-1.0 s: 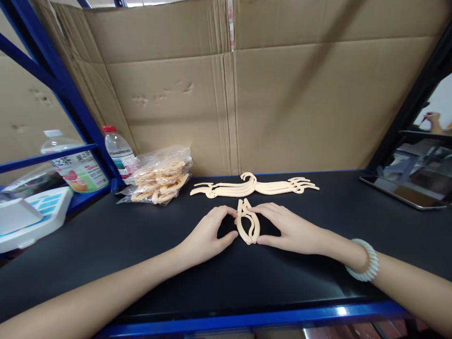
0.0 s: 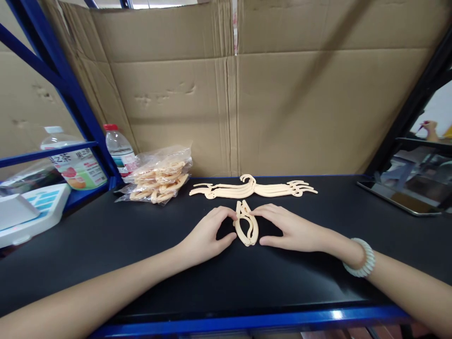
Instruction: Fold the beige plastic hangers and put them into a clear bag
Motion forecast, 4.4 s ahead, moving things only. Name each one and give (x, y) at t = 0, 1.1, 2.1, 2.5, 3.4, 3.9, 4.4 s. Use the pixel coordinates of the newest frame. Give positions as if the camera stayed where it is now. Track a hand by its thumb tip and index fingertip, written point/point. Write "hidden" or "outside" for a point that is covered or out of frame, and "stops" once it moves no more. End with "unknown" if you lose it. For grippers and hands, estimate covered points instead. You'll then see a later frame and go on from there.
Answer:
right hand: (261, 245)/(249, 217) (267, 223)/(258, 222) (268, 222)/(260, 223) (268, 222)/(260, 223) (268, 219)/(260, 220) (289, 192)/(283, 190) (282, 197)/(280, 197)

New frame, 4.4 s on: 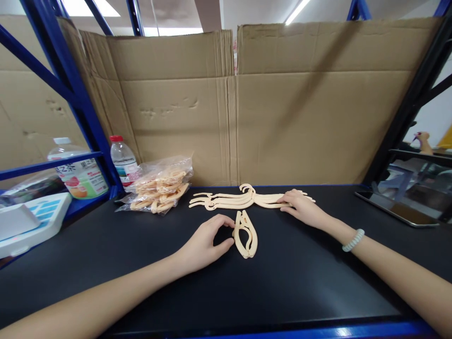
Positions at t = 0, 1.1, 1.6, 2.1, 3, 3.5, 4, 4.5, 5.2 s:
beige plastic folding hanger: (252, 199) (252, 192) (247, 200) (246, 195) (252, 241) (246, 239) (244, 235) (243, 238) (265, 225)
left hand: (231, 239)/(237, 229) (215, 217)/(209, 196) (223, 215)/(224, 209) (223, 214)/(223, 209) (236, 221)/(235, 217) (238, 223)/(240, 213) (240, 226)/(243, 210) (239, 227)/(236, 220) (249, 279)/(259, 242)
right hand: (281, 207)/(279, 207) (282, 207)/(277, 203) (280, 207)/(279, 207) (284, 200)/(280, 199) (265, 220)/(267, 217) (261, 241)/(247, 226) (264, 246)/(246, 223) (264, 256)/(245, 236) (269, 239)/(259, 220)

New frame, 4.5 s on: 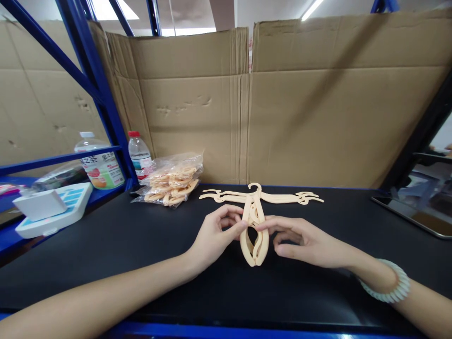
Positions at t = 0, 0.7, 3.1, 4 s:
beige plastic folding hanger: hidden (255, 230) (247, 225) (247, 225)
beige plastic folding hanger: (254, 233) (275, 222) (271, 226) (271, 226)
left hand: (251, 222)/(247, 216) (258, 274)/(269, 239) (253, 225)/(257, 219) (231, 217)/(237, 220)
right hand: (276, 252)/(256, 231) (279, 237)/(269, 217) (317, 191)/(313, 194) (295, 204)/(290, 204)

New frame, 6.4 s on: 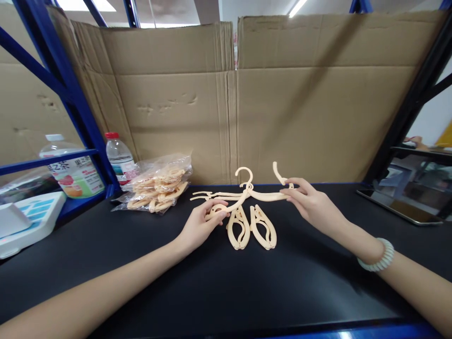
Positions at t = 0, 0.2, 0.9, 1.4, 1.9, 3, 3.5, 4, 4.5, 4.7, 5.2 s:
beige plastic folding hanger: (239, 228) (239, 228) (239, 228) (239, 228) (239, 228) (239, 228) (236, 224) (227, 222) stops
beige plastic folding hanger: (263, 227) (263, 227) (263, 227) (263, 227) (263, 227) (263, 227) (263, 228) (250, 224) stops
beige plastic folding hanger: (248, 192) (246, 191) (258, 227) (250, 233) (249, 229) (254, 236) (284, 220) (273, 225) (271, 224) stops
left hand: (229, 211)/(229, 205) (230, 212)/(230, 206) (234, 214)/(229, 214) (240, 221)/(239, 218) (241, 221)/(239, 216) (244, 224)/(244, 217) (257, 277)/(267, 240) (248, 261)/(253, 240) (247, 259)/(258, 232) (247, 260)/(257, 234) (245, 254)/(257, 232)
right hand: (291, 196)/(282, 194) (287, 196)/(282, 183) (289, 191)/(294, 191) (270, 233)/(252, 226) (268, 243)/(248, 220) (271, 245)/(250, 233) (280, 225)/(274, 217) (278, 249)/(265, 222) (275, 250)/(264, 217) (274, 247)/(264, 215) (273, 245)/(265, 216)

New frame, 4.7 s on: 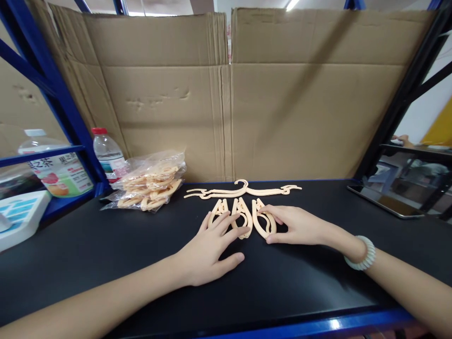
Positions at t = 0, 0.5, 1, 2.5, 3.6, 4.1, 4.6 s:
beige plastic folding hanger: (245, 189) (245, 189) (245, 189) (245, 192) (259, 170) (240, 188) (244, 191)
left hand: (240, 256)/(251, 231) (238, 250)/(250, 229) (211, 213)/(216, 206) (214, 216)/(217, 210) (212, 212)/(211, 203) (217, 212)/(213, 189) (218, 208)/(215, 199)
right hand: (267, 242)/(258, 212) (266, 241)/(258, 212) (271, 215)/(265, 206) (281, 200)/(275, 192) (285, 188)/(284, 186) (279, 198)/(275, 197) (284, 191)/(282, 192)

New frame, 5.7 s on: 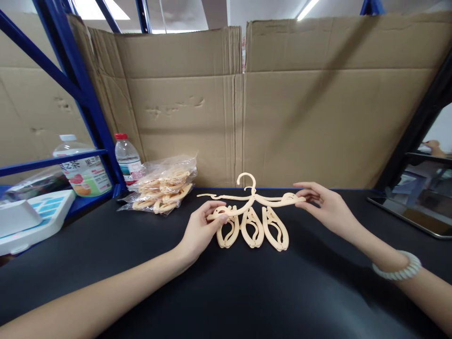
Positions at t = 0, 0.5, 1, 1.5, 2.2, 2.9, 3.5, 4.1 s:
beige plastic folding hanger: (253, 197) (261, 241) (256, 250) (259, 251) (259, 250) (300, 227) (298, 228) (289, 223)
left hand: (231, 215)/(225, 204) (239, 217)/(235, 213) (248, 224)/(242, 220) (253, 237)/(252, 218) (253, 238)/(254, 223) (248, 262)/(261, 239) (252, 277)/(262, 244) (251, 268)/(258, 241)
right hand: (295, 200)/(293, 188) (288, 208)/(291, 202) (271, 252)/(260, 245) (272, 260)/(255, 247) (276, 256)/(257, 248) (288, 222)/(290, 221) (289, 233)/(282, 215) (277, 228)/(275, 209)

